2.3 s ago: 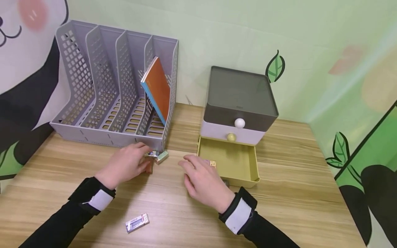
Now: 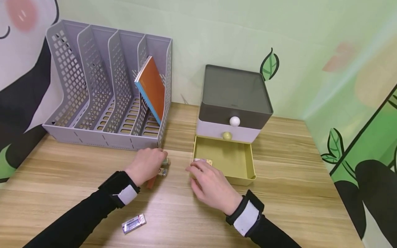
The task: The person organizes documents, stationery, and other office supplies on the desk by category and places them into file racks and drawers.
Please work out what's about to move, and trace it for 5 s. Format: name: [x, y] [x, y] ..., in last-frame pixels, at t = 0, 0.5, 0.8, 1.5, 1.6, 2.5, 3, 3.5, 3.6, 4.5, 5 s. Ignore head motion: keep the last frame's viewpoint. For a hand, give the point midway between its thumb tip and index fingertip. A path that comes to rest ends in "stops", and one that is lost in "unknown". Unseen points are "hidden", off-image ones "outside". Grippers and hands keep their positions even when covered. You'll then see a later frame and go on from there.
light green eraser: [166, 162] [174, 159] [186, 158] [198, 158] [199, 158] [221, 156] [223, 167] [215, 166] stops
left hand: [161, 158] [175, 158] [185, 158] [196, 159] [196, 159] [196, 168] [196, 168] [196, 168] [195, 168] [168, 159] [144, 163]
right hand: [187, 170] [195, 163] [195, 156] [197, 155] [198, 154] [218, 149] [219, 157] [214, 159] [214, 158] [193, 161] [177, 167]

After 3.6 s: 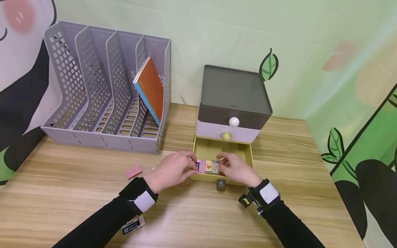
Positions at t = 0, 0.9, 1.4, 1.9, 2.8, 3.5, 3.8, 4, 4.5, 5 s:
pink eraser: [134, 172] hidden hidden hidden [139, 170] [170, 163] [184, 161] [191, 162] [200, 164] [201, 165]
left hand: [195, 169] [167, 160] [143, 164] [142, 168] [144, 166] [172, 160] [185, 158] [191, 158] [197, 162] [199, 162]
right hand: [214, 159] [193, 162] [177, 168] [176, 171] [187, 170] [204, 162] [206, 159] stops

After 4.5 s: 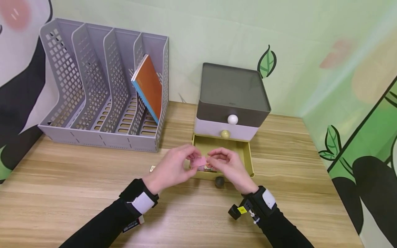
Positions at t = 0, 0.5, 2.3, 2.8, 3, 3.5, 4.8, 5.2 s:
pink eraser: [198, 162] [200, 163] [222, 163] [221, 167] stops
left hand: [196, 160] [198, 160] [197, 168] [194, 166] [188, 161] [165, 159] [155, 179] [155, 181]
right hand: [205, 155] [204, 156] [220, 156] [218, 157] [218, 155] [197, 160] [181, 170] [182, 170]

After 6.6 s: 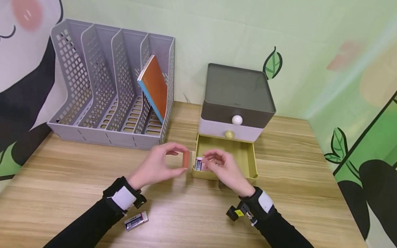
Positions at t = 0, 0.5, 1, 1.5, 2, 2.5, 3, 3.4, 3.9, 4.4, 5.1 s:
red-brown and grey eraser: [187, 160] [200, 158] [207, 159] [222, 154] [231, 160] [231, 167] stops
left hand: [186, 158] [197, 156] [200, 157] [201, 163] [201, 162] [201, 162] [201, 162] [202, 163] [201, 163] [182, 156] [161, 166]
right hand: [202, 157] [203, 152] [206, 151] [219, 149] [228, 155] [227, 160] [227, 161] [226, 161] [225, 157] [209, 158] [195, 167]

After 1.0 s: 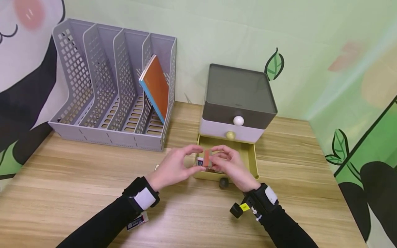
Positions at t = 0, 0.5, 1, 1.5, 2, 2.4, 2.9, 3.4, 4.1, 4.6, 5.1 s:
red-brown and grey eraser: [208, 159] [223, 154] [232, 160] [232, 168] stops
yellow eraser with blue cartoon print: [157, 167] [157, 167] [157, 167] [157, 167] [157, 167] [157, 167] [157, 167] [161, 169] [165, 170] stops
left hand: [201, 157] [202, 163] [202, 163] [202, 163] [202, 163] [203, 163] [202, 163] [183, 156] [161, 166] [161, 169] [160, 170]
right hand: [207, 152] [220, 149] [229, 155] [228, 161] [228, 162] [227, 161] [226, 157] [210, 159] [196, 167] stops

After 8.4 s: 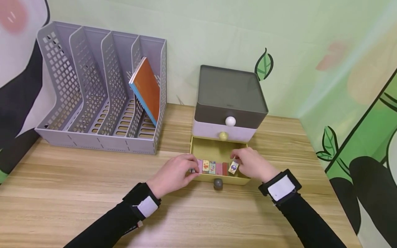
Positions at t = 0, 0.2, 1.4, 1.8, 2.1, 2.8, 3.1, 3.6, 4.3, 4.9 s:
white eraser in dark blue sleeve: [133, 228] [133, 228] [133, 228] [133, 228] [133, 228] [133, 225] [133, 225] [151, 211] [168, 202] [164, 204]
left hand: [197, 171] [197, 171] [181, 165] [159, 175] [150, 192] [137, 218] [137, 219] [154, 206] [153, 181] [148, 182]
right hand: [230, 157] [230, 158] [209, 159] [182, 177] [172, 188] [167, 194] [169, 193] [177, 187] [172, 190] [164, 198]

